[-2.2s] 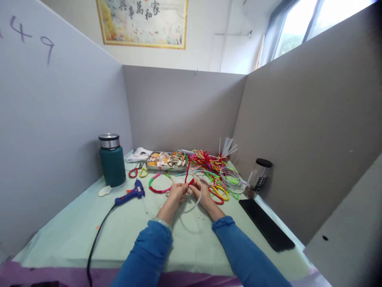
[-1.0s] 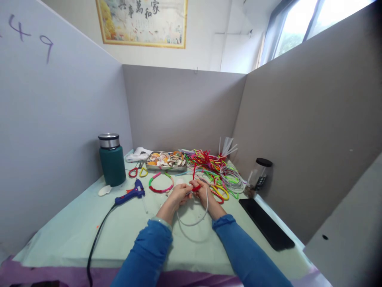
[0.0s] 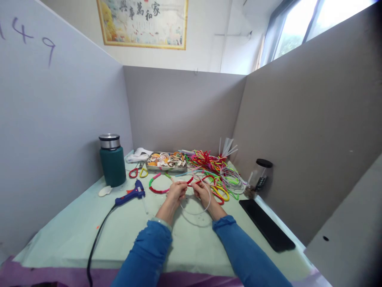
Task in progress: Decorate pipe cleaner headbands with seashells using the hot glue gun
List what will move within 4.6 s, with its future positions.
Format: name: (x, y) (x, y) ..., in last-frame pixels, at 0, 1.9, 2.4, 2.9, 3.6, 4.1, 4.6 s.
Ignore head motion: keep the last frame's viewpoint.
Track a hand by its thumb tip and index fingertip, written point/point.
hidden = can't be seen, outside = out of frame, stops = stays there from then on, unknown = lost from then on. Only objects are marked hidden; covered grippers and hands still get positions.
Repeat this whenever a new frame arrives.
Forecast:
white plastic headband: (196, 197) (189, 191) (189, 191) (193, 193) (193, 194) stops

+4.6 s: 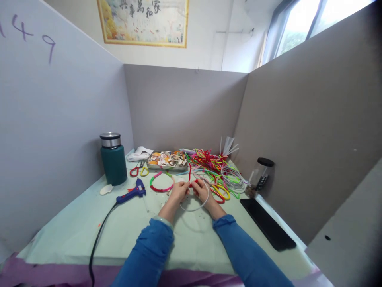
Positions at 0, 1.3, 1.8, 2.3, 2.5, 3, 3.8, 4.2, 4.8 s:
white plastic headband: (195, 195) (195, 207) (197, 202) (197, 196) (197, 195) (195, 195) (195, 194) (194, 194) (197, 197)
red pipe cleaner: (191, 179) (197, 185) (197, 180) (193, 180) (193, 181) (191, 182) (190, 184) (190, 182) (194, 179)
left hand: (193, 180)/(189, 189) (196, 187)/(190, 191) (193, 182)/(189, 184) (190, 182)/(186, 184) (190, 181)/(187, 185) (189, 182)/(184, 186) (189, 183)/(184, 187) (187, 181)/(184, 185) (190, 185)/(188, 186)
right hand: (192, 182)/(194, 187) (193, 181)/(194, 189) (193, 182)/(195, 186) (192, 183)/(194, 188) (191, 183)/(193, 188) (188, 186)/(189, 189) (188, 190)/(185, 193) (189, 188)/(187, 188) (191, 185)/(191, 190)

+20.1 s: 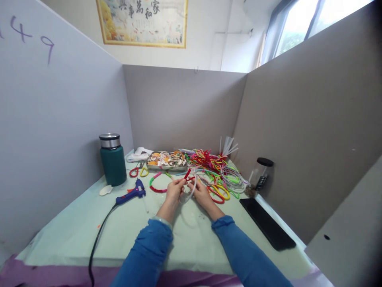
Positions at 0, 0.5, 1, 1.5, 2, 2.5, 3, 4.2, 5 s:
white plastic headband: (190, 187) (189, 186) (186, 186) (193, 189) (188, 187) (189, 189) (194, 190) (193, 194) (198, 198)
red pipe cleaner: (189, 176) (192, 179) (192, 179) (192, 180) (193, 179) (194, 180) stops
left hand: (188, 178)/(187, 182) (191, 182)/(189, 185) (190, 182)/(187, 185) (190, 182)/(188, 185) (191, 184)/(189, 185) (192, 186)/(191, 187) (193, 184)/(190, 189) (194, 185)/(189, 192) (192, 184)/(190, 181)

